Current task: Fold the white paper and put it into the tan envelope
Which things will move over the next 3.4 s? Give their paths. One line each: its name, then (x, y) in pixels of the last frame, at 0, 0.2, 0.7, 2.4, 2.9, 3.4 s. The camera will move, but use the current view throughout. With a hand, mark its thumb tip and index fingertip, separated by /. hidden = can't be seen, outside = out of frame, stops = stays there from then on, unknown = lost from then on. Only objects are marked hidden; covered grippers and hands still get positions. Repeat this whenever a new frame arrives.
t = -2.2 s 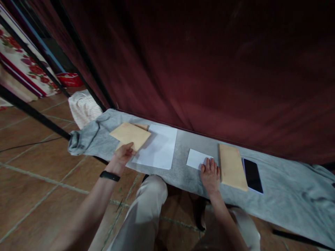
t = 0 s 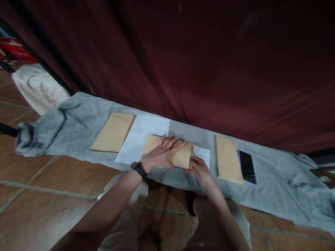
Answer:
tan envelope: (167, 151) (169, 152) (173, 151) (183, 164) (189, 169) (194, 175)
left hand: (176, 167)/(185, 144) (175, 169)/(186, 145) (177, 165)/(187, 143) (186, 176)/(204, 160) (189, 180)/(213, 175) (185, 167)/(206, 167)
right hand: (187, 160)/(185, 159) (187, 160)/(185, 159) (199, 156)/(199, 152) unknown

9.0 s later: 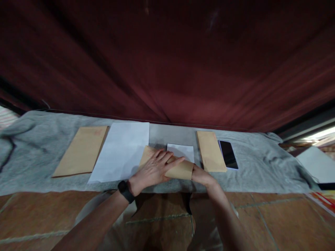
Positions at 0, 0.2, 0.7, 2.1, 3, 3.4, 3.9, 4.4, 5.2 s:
tan envelope: (167, 163) (162, 159) (157, 156) (155, 155) (144, 153) (145, 153) (146, 152) (153, 153) (161, 155)
folded white paper: (181, 153) (181, 153) (181, 153) (181, 153) (181, 155) (184, 155) (188, 155) (186, 155) (188, 152)
left hand: (170, 176)/(182, 159) (167, 171)/(178, 152) (163, 165)/(170, 144) (163, 166)/(168, 143) (150, 162)/(155, 140) (152, 163)/(157, 141) (153, 162)/(159, 141) (158, 166)/(164, 142) (164, 167)/(171, 145)
right hand: (184, 170)/(180, 167) (186, 164)/(185, 167) (185, 159)/(182, 151) (184, 154)/(181, 149) (190, 157)/(191, 156) unknown

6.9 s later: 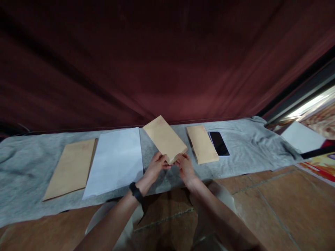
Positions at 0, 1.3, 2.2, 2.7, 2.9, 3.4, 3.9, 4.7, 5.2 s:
tan envelope: (164, 139) (166, 146) stops
left hand: (170, 155)/(169, 155) (163, 165)/(167, 159) (162, 167)/(167, 163) (166, 167)/(170, 160) (167, 169)/(170, 161) (166, 167)/(170, 164) (167, 166)/(171, 159) (165, 168)/(169, 165) (167, 169)/(170, 165)
right hand: (176, 154)/(177, 155) (172, 163)/(169, 157) (174, 164)/(170, 159) (173, 163)/(169, 159) (173, 166)/(170, 160) (168, 151)/(163, 145) (169, 141)/(169, 134) (179, 163)/(175, 164) (178, 161)/(176, 163)

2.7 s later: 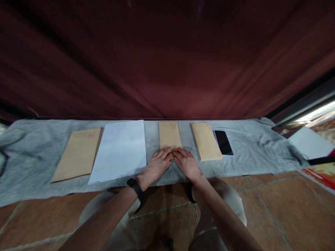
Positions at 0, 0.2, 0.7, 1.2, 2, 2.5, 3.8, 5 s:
left hand: (169, 162)/(173, 155) (170, 163)/(173, 156) (169, 162)/(173, 158) (169, 161)/(174, 154) (168, 162)/(172, 160) (170, 163)/(173, 159) (175, 166)/(178, 159) (169, 168)/(175, 158)
right hand: (176, 158)/(172, 153) (176, 161)/(173, 155) (172, 146)/(167, 139) (173, 136)/(173, 129) (182, 159)/(178, 159) (181, 156)/(179, 158) (180, 155)/(179, 157) (182, 154)/(180, 155)

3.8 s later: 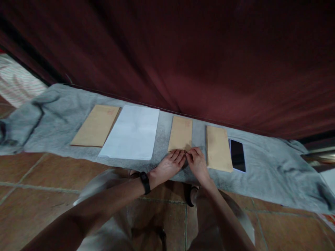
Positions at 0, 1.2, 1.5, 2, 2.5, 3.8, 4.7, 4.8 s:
right hand: (188, 154)/(186, 155) (190, 154)/(187, 153) (190, 154)/(187, 154) (190, 153)/(187, 153) (186, 156)/(183, 149) (184, 166)/(186, 155) stops

